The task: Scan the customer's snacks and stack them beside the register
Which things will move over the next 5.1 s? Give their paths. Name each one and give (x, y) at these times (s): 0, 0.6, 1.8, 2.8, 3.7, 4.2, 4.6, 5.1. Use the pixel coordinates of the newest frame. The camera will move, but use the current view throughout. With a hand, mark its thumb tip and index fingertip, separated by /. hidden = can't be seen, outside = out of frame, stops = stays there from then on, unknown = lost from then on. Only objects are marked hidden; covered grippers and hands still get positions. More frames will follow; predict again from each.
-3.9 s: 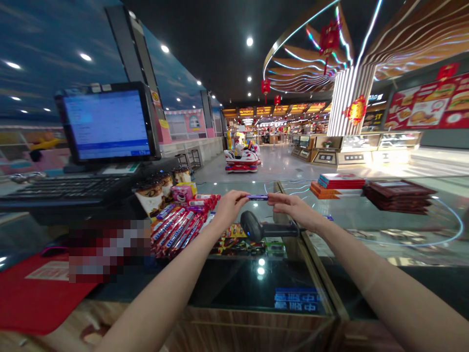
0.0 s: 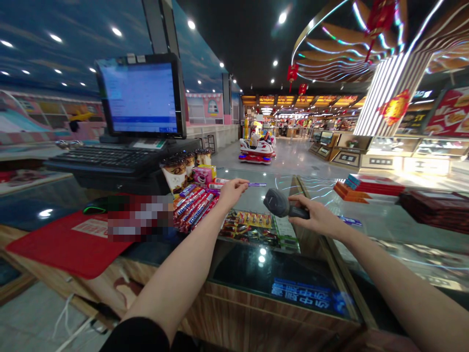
purple candy bar: (256, 185) (253, 187) (179, 188) (185, 192) stops
black handheld barcode scanner: (284, 205) (279, 218) (283, 220) stops
left hand: (247, 185)/(248, 184) (247, 187)/(249, 185) (178, 192)/(178, 189) (179, 201)/(180, 195) (175, 198)/(179, 189) stops
right hand: (291, 220)/(286, 203) (288, 231)/(282, 216) (254, 190)/(247, 184) (193, 179)/(191, 179) (190, 186)/(189, 193) (192, 189)/(191, 194) stops

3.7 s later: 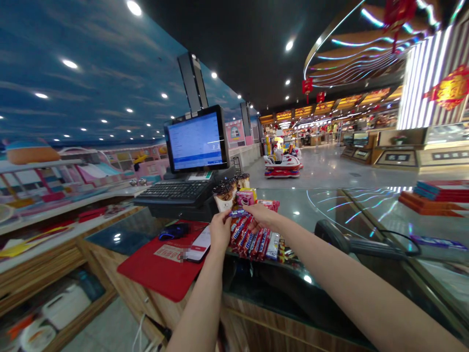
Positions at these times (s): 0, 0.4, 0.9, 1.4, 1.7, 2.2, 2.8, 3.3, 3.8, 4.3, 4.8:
purple candy bar: (438, 242) (438, 242) (438, 242) (438, 242) (438, 242) (438, 242) (438, 242) (438, 242) (438, 242) (438, 242) (444, 225)
left hand: (229, 218)/(230, 210) (227, 219)/(232, 211) (228, 219)/(232, 211) (228, 220)/(231, 210) (227, 220)/(231, 212) (233, 212)/(239, 207) (279, 202)/(285, 201) (327, 199)/(333, 199) (398, 214)/(401, 215) (421, 229)/(412, 226) (418, 221)/(413, 222)
right hand: (242, 207)/(242, 213) (244, 209)/(243, 214) (246, 209)/(244, 213) (247, 209)/(245, 213) (248, 209)/(246, 213) (269, 202)/(266, 208) (334, 195)/(326, 197) (418, 204)/(403, 204) (460, 217)/(444, 214) (460, 238)/(439, 225) (454, 233)/(440, 226)

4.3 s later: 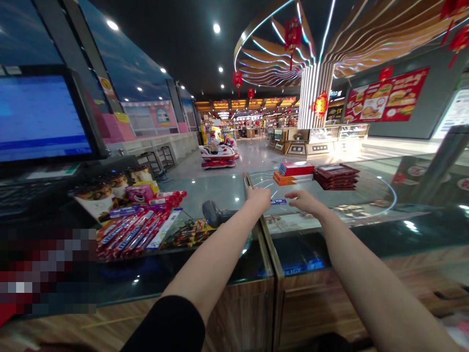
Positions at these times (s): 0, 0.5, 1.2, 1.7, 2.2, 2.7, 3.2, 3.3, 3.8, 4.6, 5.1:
purple candy bar: (278, 201) (279, 198) (242, 187) (210, 191) (203, 200) (199, 209) (198, 208) (198, 208) stops
left hand: (270, 203)/(268, 202) (269, 198)/(270, 199) (236, 188)/(238, 186) (205, 193)/(208, 190) (198, 203)/(200, 200) (196, 213)/(197, 211) (194, 211)/(195, 210) stops
right hand: (290, 204)/(285, 198) (287, 202)/(284, 198) (253, 190)/(250, 185) (225, 197)/(219, 189) (217, 202)/(211, 196) (216, 208)/(207, 208) (223, 220)/(217, 213) (228, 230)/(219, 213) (232, 223)/(227, 214) stops

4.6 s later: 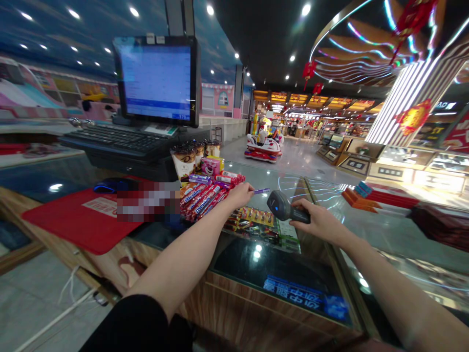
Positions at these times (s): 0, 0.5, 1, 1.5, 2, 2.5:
black handheld barcode scanner: (287, 208) (288, 208) (286, 213) (286, 218) stops
left hand: (253, 193)/(254, 192) (252, 193)/(253, 192) (252, 194)/(252, 193) (252, 192)/(253, 189) (257, 188)/(259, 184) (258, 188)/(260, 184)
right hand: (293, 222)/(291, 210) (294, 222)/(292, 210) (292, 228)/(288, 212) (296, 213)/(288, 209) (286, 185)/(278, 181) (283, 183)/(276, 181)

